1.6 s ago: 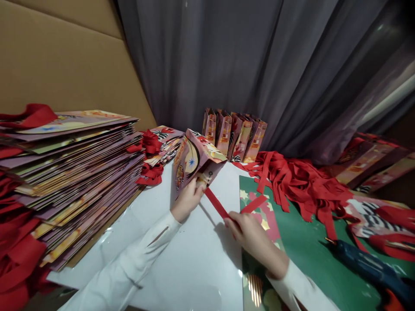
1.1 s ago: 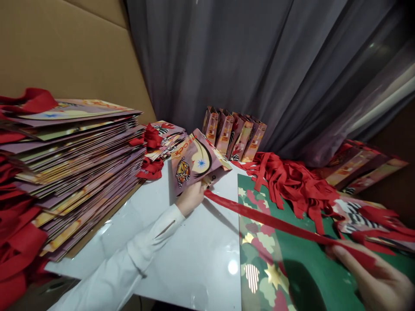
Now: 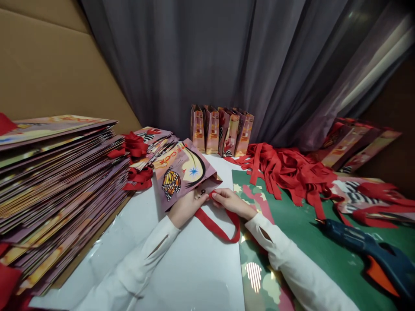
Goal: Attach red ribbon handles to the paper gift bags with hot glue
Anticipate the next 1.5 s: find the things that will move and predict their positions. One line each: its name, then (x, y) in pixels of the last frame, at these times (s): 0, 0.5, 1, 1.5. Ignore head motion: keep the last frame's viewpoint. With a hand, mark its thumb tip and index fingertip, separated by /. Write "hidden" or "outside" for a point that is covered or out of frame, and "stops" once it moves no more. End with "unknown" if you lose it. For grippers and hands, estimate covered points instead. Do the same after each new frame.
pink butterfly gift bag: (184, 173) (188, 173) (190, 172) (192, 173)

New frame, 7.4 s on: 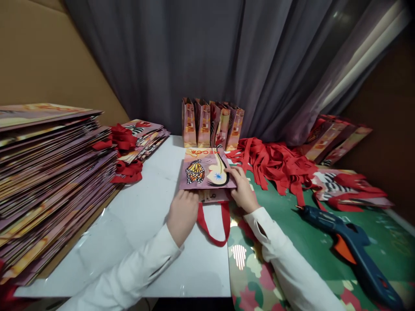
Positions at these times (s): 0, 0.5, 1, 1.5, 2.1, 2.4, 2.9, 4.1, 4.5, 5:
pink butterfly gift bag: (207, 171) (216, 171) (217, 169) (216, 169) (216, 171) (216, 172) (211, 169) stops
red ribbon handle: (219, 244) (220, 238) (220, 239) (234, 236) (241, 239) (241, 238) (235, 234) (238, 245) (242, 226) (238, 253)
left hand: (197, 201)/(197, 203) (203, 215)/(218, 208) (199, 216)/(219, 208) (198, 214)/(219, 205) (198, 219)/(220, 208) (198, 222)/(221, 210) (198, 215)/(218, 204) (198, 217)/(221, 203) (199, 218)/(221, 204) (198, 220)/(219, 208)
right hand: (235, 190)/(223, 171) (245, 183)/(232, 167) (247, 183)/(249, 171) (236, 238)/(236, 241) (235, 201)/(229, 203) (233, 197)/(231, 202) (239, 221)/(232, 210) (236, 227)/(228, 211) (214, 249)/(210, 229) (224, 205)/(217, 201)

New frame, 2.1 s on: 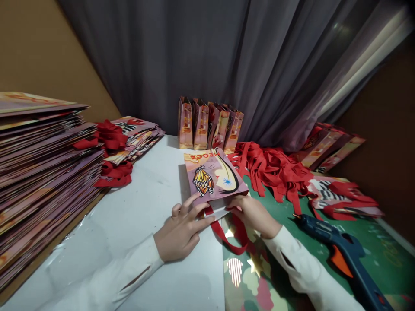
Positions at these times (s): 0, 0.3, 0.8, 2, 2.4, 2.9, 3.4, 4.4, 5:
red ribbon handle: (238, 251) (238, 251) (231, 246) (234, 259) (238, 237) (234, 268) stops
right hand: (232, 209)/(226, 211) (230, 205)/(228, 210) (236, 231)/(228, 219) (233, 239)/(224, 221) (209, 264)/(205, 240) (220, 214)/(213, 209) (247, 207)/(247, 214) (217, 227)/(203, 213) (231, 212)/(225, 208)

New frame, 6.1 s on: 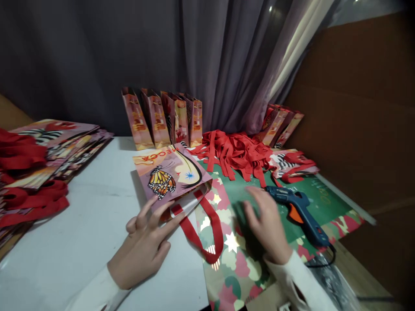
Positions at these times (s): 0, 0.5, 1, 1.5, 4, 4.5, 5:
blue hot glue gun: (296, 201) (300, 203) (263, 198) (212, 197) hidden hidden hidden
left hand: (162, 236)/(186, 215) (165, 234)/(187, 215) (162, 236)/(188, 215) (160, 240)/(186, 217) (172, 243)/(184, 219) (172, 243)/(183, 220) (166, 243)/(184, 219)
right hand: (250, 205)/(250, 192) (299, 215)/(305, 218) (258, 222)/(255, 216) (221, 211)/(217, 207) unknown

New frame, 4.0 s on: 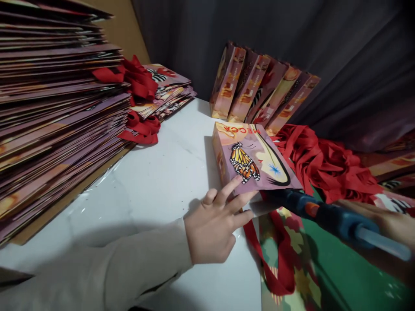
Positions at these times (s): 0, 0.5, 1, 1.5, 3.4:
blue hot glue gun: hidden hidden hidden (301, 205) (338, 209)
left hand: (234, 230)/(253, 213) (234, 231)/(251, 213) (227, 226)/(255, 213) (225, 220)/(253, 217) (232, 227)/(254, 216)

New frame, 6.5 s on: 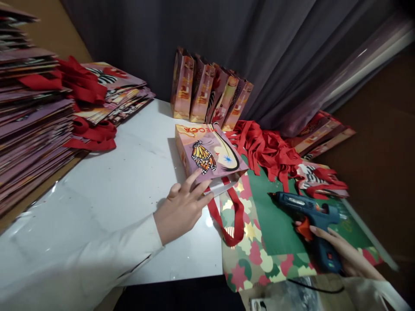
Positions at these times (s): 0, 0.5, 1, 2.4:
blue hot glue gun: (316, 215) (305, 212) (312, 216) (312, 216)
left hand: (200, 203)/(213, 195) (199, 187)/(205, 187) (192, 186)/(197, 191) (223, 193)/(220, 180)
right hand: (305, 231)/(312, 229) (302, 217)/(305, 226) (235, 204)/(225, 191) (273, 310)/outside

